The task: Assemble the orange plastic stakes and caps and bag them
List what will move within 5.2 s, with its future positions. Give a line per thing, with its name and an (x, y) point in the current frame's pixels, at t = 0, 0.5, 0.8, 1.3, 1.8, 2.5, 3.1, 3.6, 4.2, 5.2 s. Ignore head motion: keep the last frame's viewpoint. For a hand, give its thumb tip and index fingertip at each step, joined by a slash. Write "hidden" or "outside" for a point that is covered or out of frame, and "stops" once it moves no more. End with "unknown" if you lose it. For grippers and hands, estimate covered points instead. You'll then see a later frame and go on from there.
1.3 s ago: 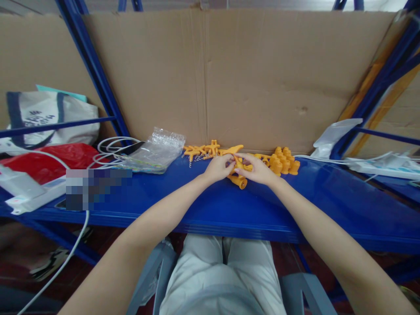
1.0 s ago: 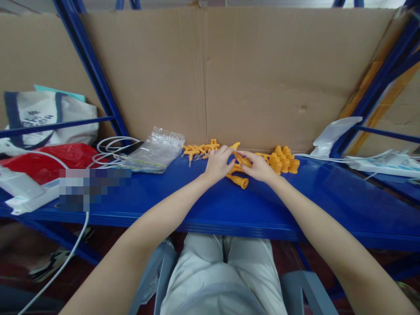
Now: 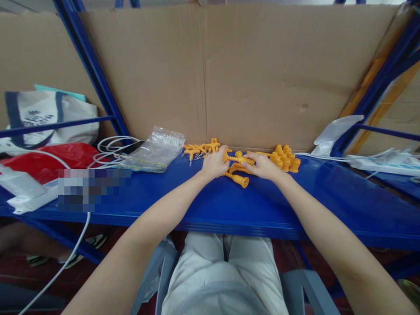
orange T-handle corkscrew stake: (226, 157) (226, 158) (226, 157) (226, 160) (227, 163) (232, 161) (220, 151) (221, 151) (220, 151) (214, 152)
orange flared plastic cap: (248, 161) (248, 160) (246, 161) (245, 161) hidden hidden (281, 141) (290, 163) (291, 169) (292, 165)
left hand: (226, 159)/(226, 147) (226, 160)/(226, 150) (226, 161)/(226, 151) (228, 162)/(226, 156) (226, 165)/(225, 166) (231, 162)/(228, 162) (219, 156)/(217, 154) (217, 156)/(217, 151) (214, 156)/(216, 153) (209, 155)/(218, 156)
right hand: (240, 163)/(238, 159) (240, 163)/(238, 157) (241, 163)/(236, 158) (242, 159)/(237, 159) (242, 162)/(238, 161) (247, 157)/(242, 155) (272, 143)/(271, 139) (287, 165)/(287, 162) (286, 165)/(288, 162) (292, 161)/(290, 160)

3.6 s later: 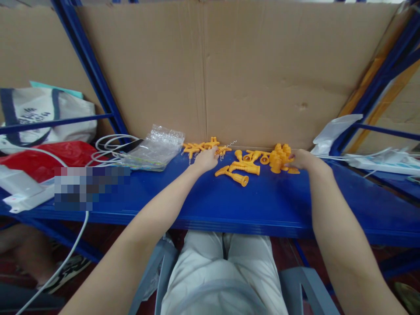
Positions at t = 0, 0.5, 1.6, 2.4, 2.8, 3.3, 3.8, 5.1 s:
orange T-handle corkscrew stake: (220, 150) (220, 150) (214, 150) (224, 141) (219, 138) (223, 141) (225, 146) (225, 146)
orange flared plastic cap: (239, 155) (239, 155) (239, 155) (239, 155) (239, 155) (239, 155) (239, 155) (239, 137)
left hand: (216, 155)/(217, 150) (213, 155)/(216, 152) (209, 154)/(217, 155) (217, 145)/(223, 144) (215, 144)/(219, 143) (220, 147)/(223, 145) (226, 152)/(225, 147) (234, 151)/(232, 157)
right hand: (286, 164)/(286, 161) (285, 164)/(288, 161) (291, 160)/(289, 159) (242, 173)/(238, 164) (244, 174)/(238, 164) (241, 170)/(237, 164) (239, 167)/(236, 163) (235, 162)/(227, 161)

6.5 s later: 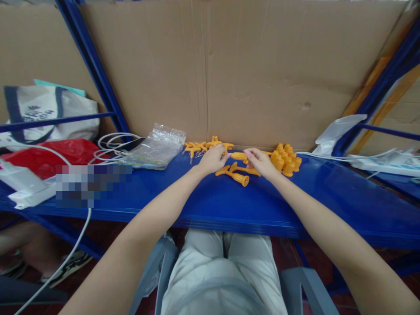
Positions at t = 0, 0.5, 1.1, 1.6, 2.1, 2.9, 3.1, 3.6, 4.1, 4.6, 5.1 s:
orange T-handle corkscrew stake: (226, 155) (227, 156) (227, 156) (235, 160) (239, 162) (232, 160) (230, 161) (231, 163) (236, 163) stops
orange flared plastic cap: (240, 157) (242, 157) (241, 156) (250, 166) (254, 167) (249, 161) (245, 163) (243, 166) (246, 165) stops
left hand: (229, 154)/(225, 158) (231, 157)/(226, 158) (229, 157)/(225, 158) (236, 163)/(231, 161) (240, 166)/(235, 164) (235, 164)/(230, 165) (231, 163)/(225, 167) (233, 166)/(227, 168) (237, 167)/(233, 165) (237, 165)/(231, 167) (236, 164)/(232, 161)
right hand: (241, 151)/(241, 154) (241, 150)/(243, 154) (240, 152)/(244, 154) (243, 162)/(245, 167) (244, 163)/(244, 172) (237, 164)/(240, 168) (235, 167)/(239, 166) (241, 168)/(244, 165) (243, 166)/(247, 166) (243, 163)/(247, 163) (242, 164)/(246, 161)

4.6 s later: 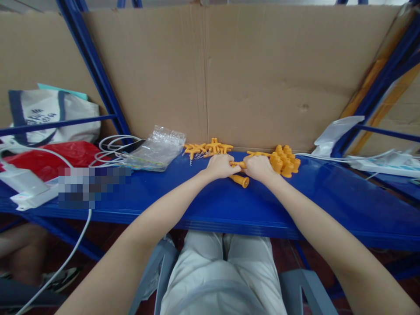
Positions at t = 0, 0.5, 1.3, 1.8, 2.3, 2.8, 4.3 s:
left hand: (236, 166)/(230, 169) (236, 165)/(231, 163) (236, 166)/(233, 164) (235, 163)/(232, 161) (228, 161)/(231, 161) (231, 158)/(228, 160) (222, 164)/(220, 166)
right hand: (243, 165)/(246, 165) (241, 165)/(245, 162) (241, 164)/(245, 165) (243, 160)/(245, 160) (239, 166)/(243, 165) (232, 173)/(242, 173) (236, 163)/(240, 161)

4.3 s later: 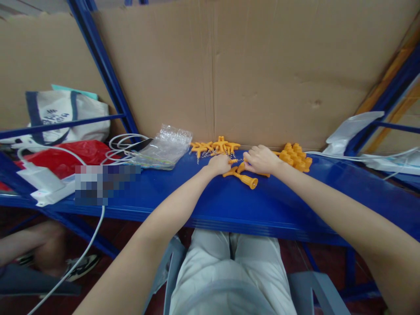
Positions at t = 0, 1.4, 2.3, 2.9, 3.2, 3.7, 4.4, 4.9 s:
orange T-handle corkscrew stake: (232, 161) (230, 160) (231, 149) (240, 148) (242, 148) (244, 149) (243, 148) (248, 150)
left hand: (229, 163)/(227, 165) (227, 161)/(226, 163) (231, 141)/(233, 147) (237, 150)/(240, 149) (241, 152)/(242, 151) (241, 153)/(246, 153) (245, 156)/(245, 153) (246, 151)/(247, 152)

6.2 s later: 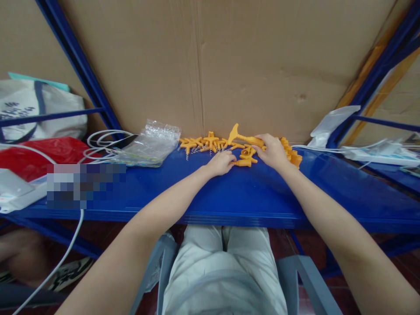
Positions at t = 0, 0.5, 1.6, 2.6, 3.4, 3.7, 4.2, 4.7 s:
orange T-handle stake with cap: (247, 139) (243, 144) (235, 152) (238, 157) (239, 155) (239, 156) stops
left hand: (233, 163)/(236, 163) (229, 148)/(230, 130) (226, 155)/(226, 146) (232, 160)/(232, 151) (229, 156)/(239, 139) (230, 155)/(238, 141) (230, 156)/(235, 144) (226, 157)/(236, 142)
right hand: (253, 144)/(251, 138) (249, 149)/(247, 143) (238, 156)/(239, 152) (245, 158)/(247, 157) (242, 159)/(243, 159) (242, 159)/(244, 159) (243, 159)/(244, 159) (241, 168)/(246, 171)

